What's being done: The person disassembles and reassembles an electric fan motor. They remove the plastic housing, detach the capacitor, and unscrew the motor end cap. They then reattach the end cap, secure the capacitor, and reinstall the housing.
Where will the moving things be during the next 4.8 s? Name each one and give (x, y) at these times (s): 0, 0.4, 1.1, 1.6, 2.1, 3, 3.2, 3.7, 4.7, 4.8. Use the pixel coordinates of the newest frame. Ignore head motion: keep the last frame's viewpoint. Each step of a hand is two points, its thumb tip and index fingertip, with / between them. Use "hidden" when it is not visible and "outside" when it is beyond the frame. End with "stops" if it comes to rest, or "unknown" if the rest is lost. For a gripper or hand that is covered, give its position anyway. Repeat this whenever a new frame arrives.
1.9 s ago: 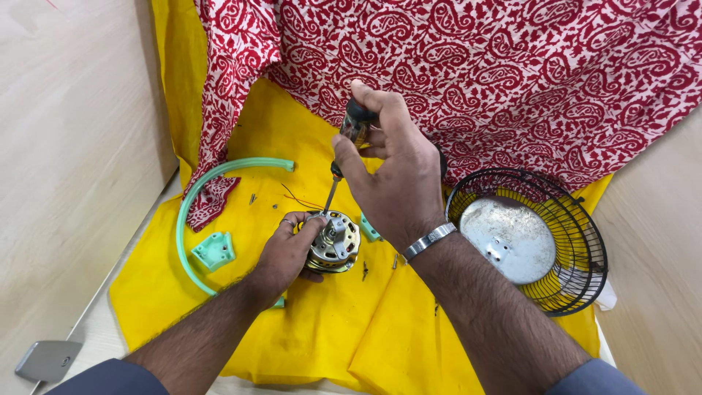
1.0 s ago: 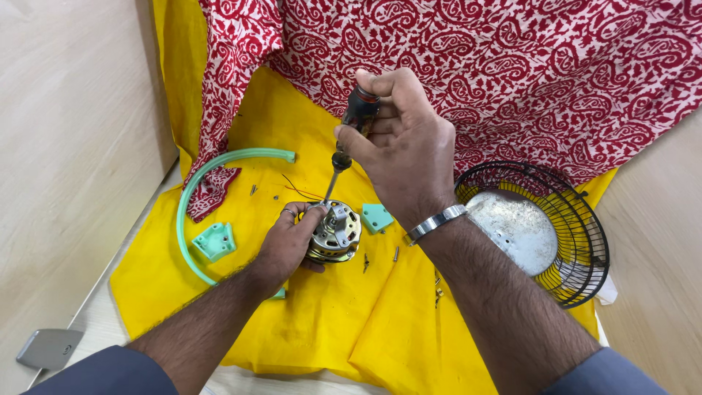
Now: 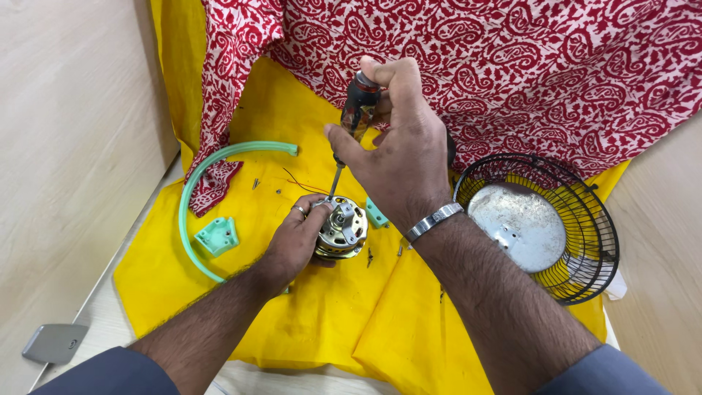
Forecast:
black and red handled screwdriver: (349, 134) (354, 134) (359, 136) (354, 139) (339, 154) (346, 160) (344, 161) (436, 196) (393, 254) (393, 255)
right hand: (337, 132)/(376, 86) (338, 124)/(382, 79) (345, 134)/(382, 79) (352, 141)/(387, 92) (349, 142)/(381, 93) (346, 136)/(385, 83) (351, 140)/(385, 76) (425, 152)/(463, 108) (352, 231)/(367, 220) (353, 231)/(366, 219)

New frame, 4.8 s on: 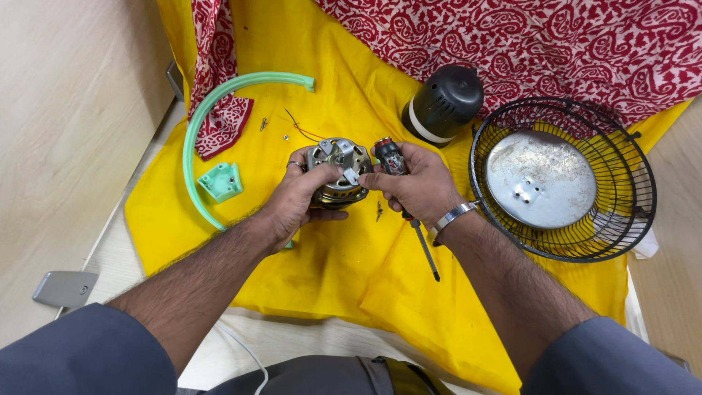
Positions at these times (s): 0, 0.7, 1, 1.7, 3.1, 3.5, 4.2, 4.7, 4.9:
black and red handled screwdriver: (406, 205) (447, 218) (440, 231) (438, 271) stops
small metal screw: (412, 201) (412, 201) (412, 201) hidden (357, 170) (356, 176) (364, 183) stops
left hand: (335, 166)/(326, 155) (343, 178)/(323, 157) (342, 177)/(323, 157) (346, 181)/(323, 156) (349, 175)/(325, 158) (351, 176)/(325, 156) (354, 182)/(319, 150) stops
right hand: (362, 181)/(377, 167) (416, 182)/(432, 160) (412, 203)/(422, 169) (394, 187)/(399, 180) (364, 174)/(364, 165) (361, 180)/(367, 160) (373, 180)/(379, 165) (369, 176)/(376, 162) (366, 176)/(373, 166)

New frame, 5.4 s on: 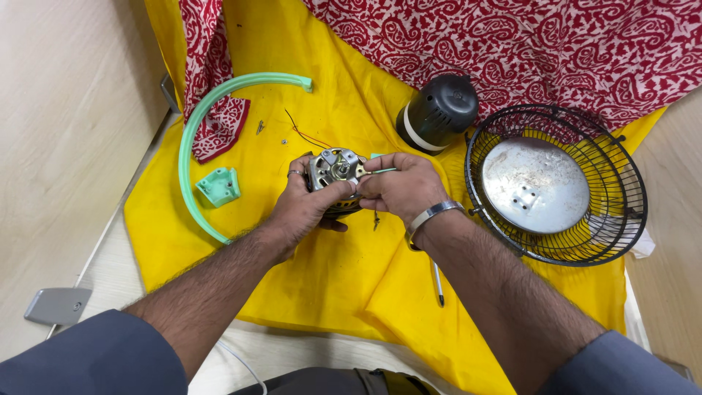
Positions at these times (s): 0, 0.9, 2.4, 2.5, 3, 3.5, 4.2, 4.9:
black and red handled screwdriver: (437, 279) (431, 241) (381, 76) (379, 69) (385, 63) (373, 60) (372, 66) (376, 76)
right hand: (363, 183)/(367, 168) (419, 218)/(434, 195) (381, 82)/outside (376, 85)/(425, 3) (379, 89)/(427, 12) (375, 94)/(415, 18) (381, 92)/(420, 21) (377, 97)/(426, 21)

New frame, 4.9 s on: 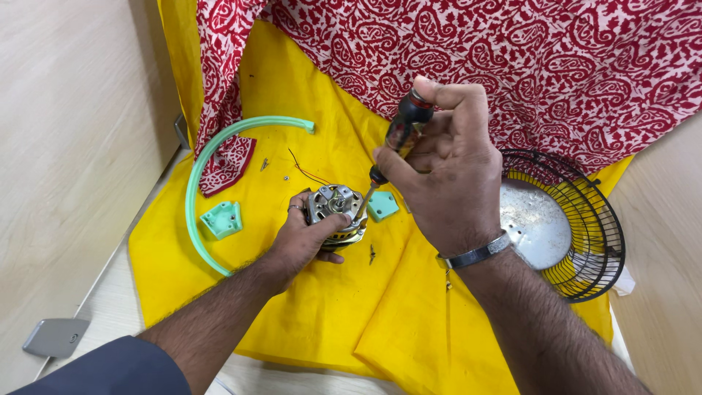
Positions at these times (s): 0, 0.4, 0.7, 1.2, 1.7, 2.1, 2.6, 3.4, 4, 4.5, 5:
black and red handled screwdriver: (391, 151) (394, 150) (394, 150) (396, 154) (403, 156) (405, 157) (396, 152) (405, 152) (413, 155) (413, 154) (408, 154)
right hand: (380, 150)/(422, 91) (378, 146)/(418, 88) (381, 146)/(420, 92) (386, 154)/(430, 102) (395, 146)/(446, 110) (392, 145)/(443, 102) (394, 153)/(434, 99) (400, 156)/(446, 100) (408, 150)/(462, 108) (408, 151)/(460, 105) (407, 156)/(450, 103)

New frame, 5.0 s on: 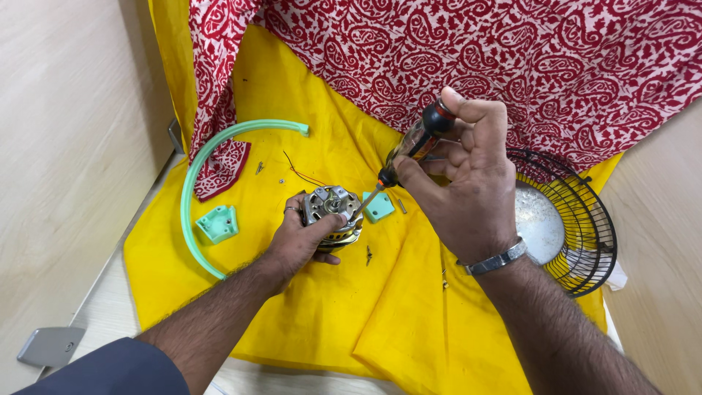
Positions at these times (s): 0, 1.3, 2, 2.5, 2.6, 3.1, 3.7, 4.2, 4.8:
right hand: (403, 158)/(446, 106) (399, 159)/(439, 99) (399, 154)/(435, 95) (396, 153)/(438, 102) (395, 151)/(438, 102) (402, 161)/(444, 101) (396, 152)/(443, 100) (404, 155)/(452, 110) (410, 159)/(459, 116)

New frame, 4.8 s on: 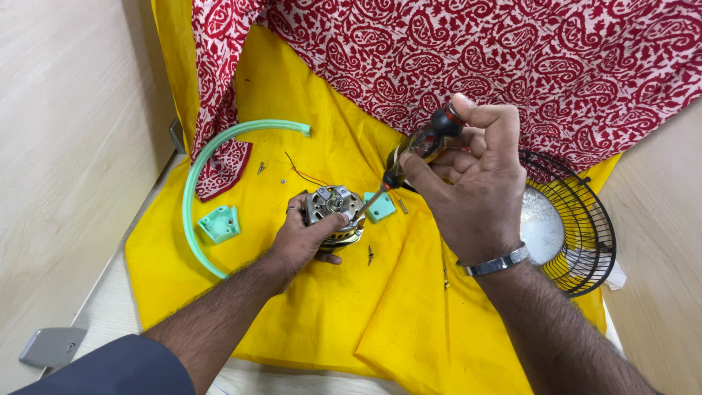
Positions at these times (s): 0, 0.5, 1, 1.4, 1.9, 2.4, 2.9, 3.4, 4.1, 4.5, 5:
black and red handled screwdriver: (409, 160) (428, 202) (411, 234) (417, 251) stops
right hand: (410, 157)/(458, 114) (472, 193)/(468, 200) (393, 255)/(413, 254) (364, 199)/(366, 190) (380, 206)/(379, 206) (449, 256)/(451, 254) (424, 291)/(446, 273) (437, 294)/(460, 276) (444, 282)/(447, 277) (441, 279)/(446, 268) (363, 221)/(354, 236)

